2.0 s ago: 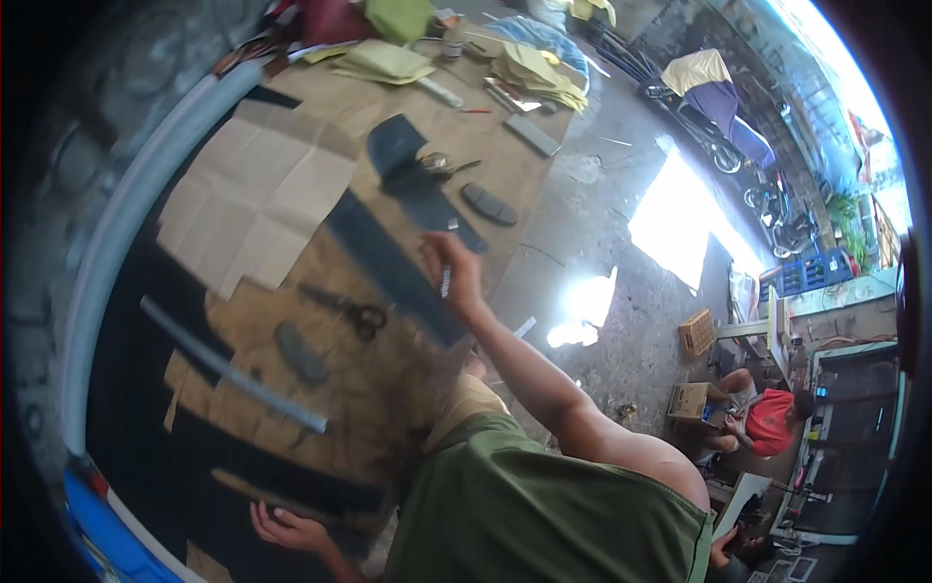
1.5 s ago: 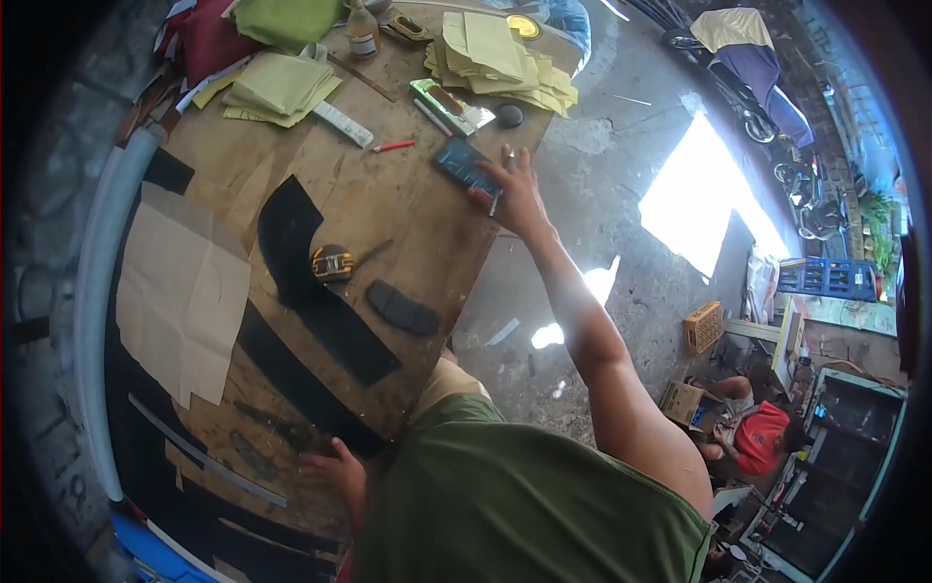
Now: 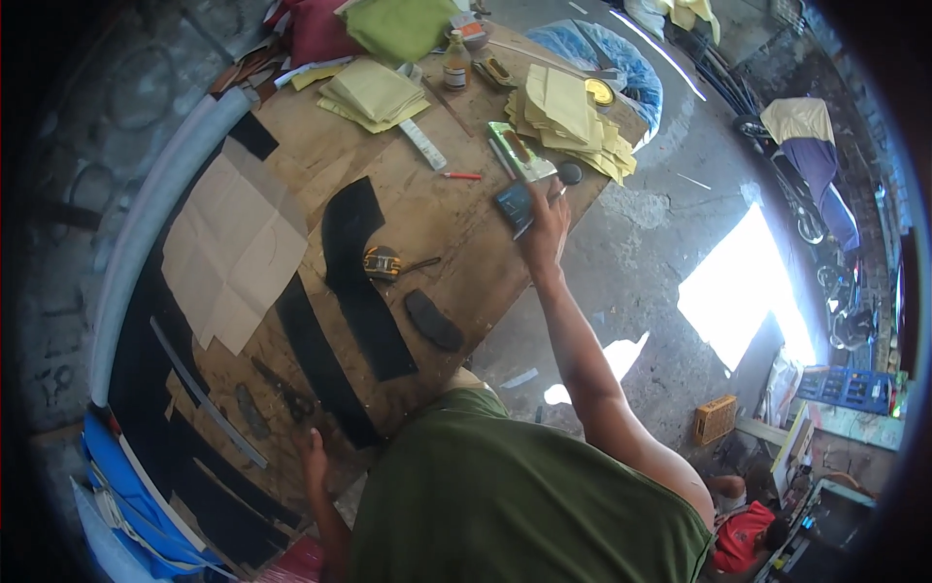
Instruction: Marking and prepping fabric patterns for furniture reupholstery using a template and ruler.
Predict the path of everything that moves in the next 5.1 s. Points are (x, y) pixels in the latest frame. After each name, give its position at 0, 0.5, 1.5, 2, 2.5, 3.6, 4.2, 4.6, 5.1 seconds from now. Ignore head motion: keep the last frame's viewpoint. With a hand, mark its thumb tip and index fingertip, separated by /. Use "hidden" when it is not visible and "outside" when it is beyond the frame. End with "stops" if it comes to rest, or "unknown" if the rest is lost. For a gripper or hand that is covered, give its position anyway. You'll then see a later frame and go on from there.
marking pen: (523, 230) (380, 421) (349, 469) (347, 471) (350, 471) (364, 392) (401, 339) (410, 317) hidden
long black vinyl strip with chalk marks: (233, 474) (233, 474) (233, 474) (233, 474) (241, 461) (250, 471) stops
straight black vinyl strip: (323, 364) (323, 364) (323, 364) (323, 364) (323, 364) (323, 356) (341, 315) (357, 307) (226, 396)
curved black vinyl strip: (358, 281) (358, 281) (358, 281) (358, 281) (358, 281) (358, 281) (358, 281) (364, 284) (242, 412)
short black vinyl piece: (215, 490) (215, 490) (226, 495) (160, 468) (201, 444) (212, 451) (211, 448) (209, 452) (211, 457)
left hand: (327, 429)/(306, 425) (290, 485)/(285, 480) (207, 511)/(209, 499) (143, 494)/(143, 487) (261, 483)/(252, 490) (275, 502)/(279, 496) (285, 510)/(280, 503) (290, 509)/(277, 501) (270, 502)/(273, 497)
right hand: (525, 208)/(526, 185) (365, 415)/(343, 405) (337, 460)/(323, 448) (335, 461)/(322, 449) (337, 460)/(324, 447) (363, 393)/(360, 378) (398, 339)/(407, 327) (399, 323)/(399, 312) (183, 401)/(179, 401)

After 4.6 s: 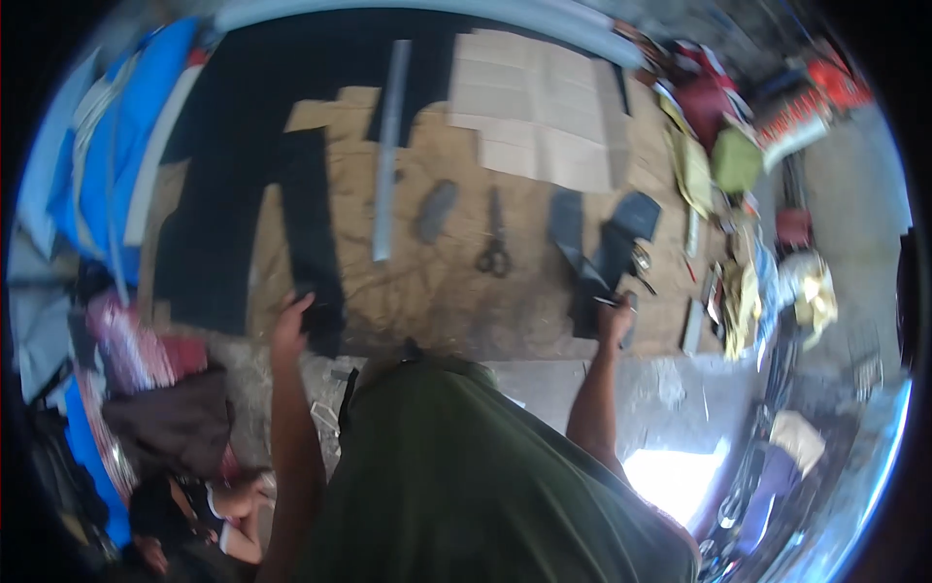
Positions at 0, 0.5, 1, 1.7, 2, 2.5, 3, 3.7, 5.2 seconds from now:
marking pen: (607, 302) hidden hidden (340, 370) (296, 327) (311, 311) (303, 342) (406, 432) (606, 253)
long black vinyl strip with chalk marks: (312, 240) (321, 247) (320, 269) (260, 387) (119, 431) (57, 370) (75, 350) hidden hidden
straight black vinyl strip: (575, 255) (550, 201) (289, 195) (262, 383) (132, 436) (59, 369) (75, 350) hidden hidden
curved black vinyl strip: (615, 255) (543, 225) (281, 190) (258, 389) (140, 447) (61, 369) (75, 350) hidden hidden
short black vinyl piece: (304, 182) (305, 188) (284, 211) (266, 378) (147, 443) (61, 369) (75, 350) hidden hidden
left hand: (313, 317)/(310, 297) (316, 292)/(321, 290) (304, 308)/(315, 302) (199, 411)/(204, 396) (74, 443)/(80, 436) (43, 382)/(46, 376) (108, 381)/(103, 385) (212, 302)/(207, 279) (484, 133)/(473, 134)
right hand: (595, 296)/(604, 291) (608, 174)/(624, 175) (316, 255)/(327, 248) (326, 345)/(342, 338) (301, 315)/(305, 311) (325, 303)/(329, 295) (318, 334)/(318, 325) (408, 420)/(412, 418) (602, 266)/(610, 253)

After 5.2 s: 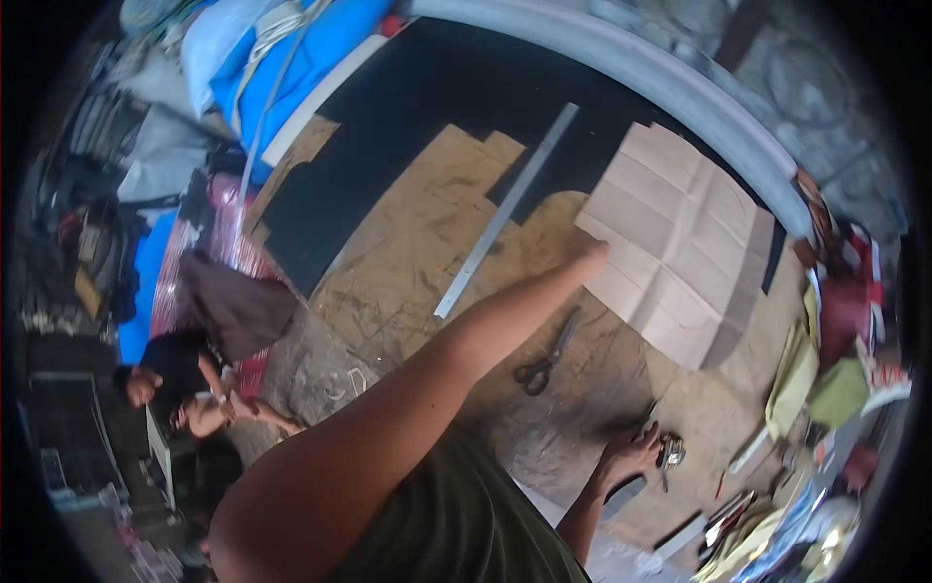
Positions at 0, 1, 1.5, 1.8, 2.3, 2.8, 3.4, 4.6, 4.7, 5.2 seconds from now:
beige paper pattern: (677, 243) (679, 237) (475, 250) (455, 242) (441, 281) (436, 270) (301, 240) (397, 263) (412, 268) (421, 277)
black scissors: (546, 359) (571, 365) (581, 408) (582, 422) (575, 425) (530, 417) (480, 302) (503, 345) (512, 367) (454, 408)
long metal ruler: (508, 206) (508, 206) (508, 206) (508, 206) (508, 206) (508, 206) (505, 201) (599, 235) stops
left hand: (602, 238)/(594, 232) (610, 242)/(612, 193) (384, 136)/(404, 108) (504, 308)/(499, 270) (454, 396)/(460, 357) (410, 356)/(417, 346) (264, 292)/(270, 261) (360, 350)/(353, 340) (360, 350)/(351, 335) (373, 333)/(372, 313)
right hand: (637, 429)/(653, 421) (563, 383)/(568, 374) (574, 415)/(588, 408) (586, 410)/(597, 403) (569, 427)/(580, 419) (532, 400)/(541, 402) (466, 277)/(489, 278) (491, 337)/(490, 303) (495, 359)/(497, 324) (438, 413)/(427, 390)

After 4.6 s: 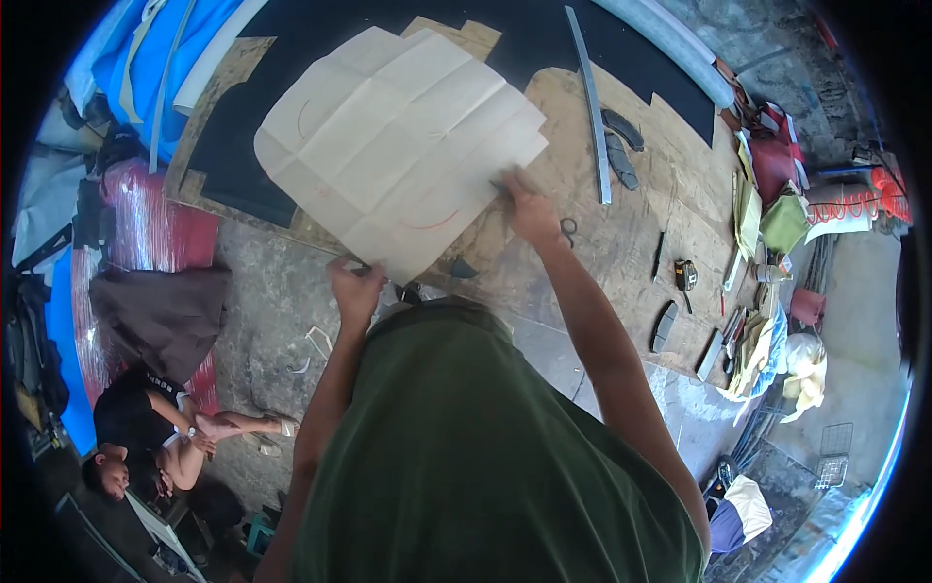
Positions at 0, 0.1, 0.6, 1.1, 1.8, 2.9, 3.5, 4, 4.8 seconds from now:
beige paper pattern: (399, 149) (416, 152) (443, 150) (433, 149) (427, 153) (431, 167) (435, 171) (441, 173) (450, 176)
black scissors: (534, 208) (544, 230) (508, 284) (504, 278) (484, 207) (489, 216) (495, 215) stops
left hand: (370, 262)/(351, 258) (369, 262)/(346, 252) (384, 236)/(379, 210) (397, 236)/(388, 219) (399, 233)/(394, 218) (402, 237)/(403, 228) (403, 233)/(403, 229) (404, 234)/(405, 228) (412, 237)/(414, 232)
right hand: (517, 205)/(510, 171) (523, 228)/(516, 192) (490, 297)/(476, 273) (473, 284)/(472, 271) (442, 204)/(452, 204) (438, 230)/(449, 217) (437, 231)/(452, 217) (442, 230)/(459, 219) (446, 231)/(455, 225)

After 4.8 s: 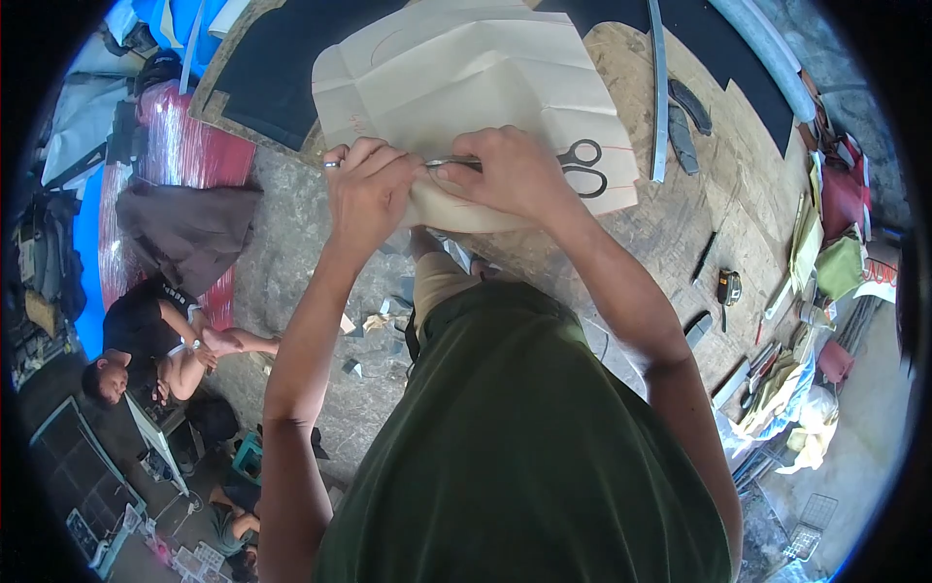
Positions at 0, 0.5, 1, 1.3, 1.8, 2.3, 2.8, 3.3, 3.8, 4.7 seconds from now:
beige paper pattern: (469, 109) (456, 107) (456, 91) (463, 110) (459, 111) (464, 113) (458, 118) (454, 121) stops
black scissors: (521, 165) (520, 157) (524, 148) (558, 192) (559, 194) (564, 187) (579, 192) (544, 192) (553, 187) (546, 191)
left hand: (414, 171)/(418, 166) (419, 164)/(423, 161) (424, 161)/(423, 156) (437, 196)/(433, 185) (439, 191)/(435, 181) (362, 205)/(360, 187) (507, 208)/(491, 168) (491, 209)/(481, 186) (475, 193)/(476, 185) (481, 203)/(472, 186)
right hand: (454, 171)/(470, 166) (456, 168)/(473, 171) (468, 146)/(481, 151) (507, 175)/(519, 174) (510, 175)/(526, 174) (525, 177)/(530, 176) (544, 194)/(534, 172) (505, 204)/(494, 184) (501, 182)/(508, 176) (507, 199)/(498, 179)

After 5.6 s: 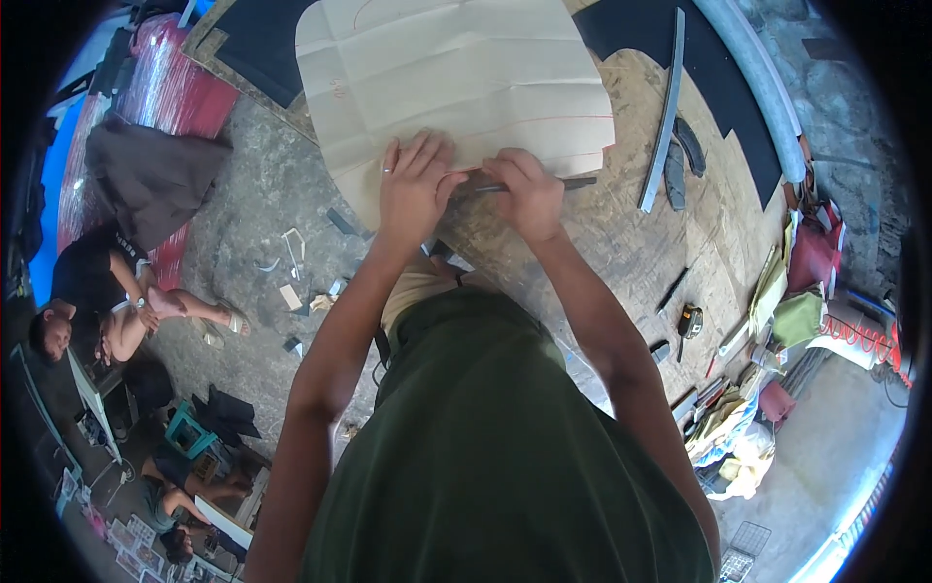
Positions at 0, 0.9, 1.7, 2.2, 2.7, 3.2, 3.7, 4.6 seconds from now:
beige paper pattern: (449, 87) (453, 97) (472, 96) (474, 93) (486, 88) (489, 94) (449, 126) (450, 107)
black scissors: (536, 187) (541, 182) (579, 208) (581, 204) (582, 201) (583, 215) (559, 231) (556, 228)
left hand: (461, 170)/(454, 152) (457, 184)/(459, 178) (480, 185)/(492, 175) (478, 185)/(493, 176) (485, 172)/(494, 164) (499, 193)/(500, 179) (470, 242)/(468, 216) (464, 207)/(471, 197)
right hand: (498, 187)/(484, 163) (500, 190)/(486, 171) (524, 190)/(536, 191) (523, 185)/(536, 188) (527, 179)/(537, 183) (542, 191)/(547, 187) (521, 210)/(526, 205) (503, 209)/(510, 197)

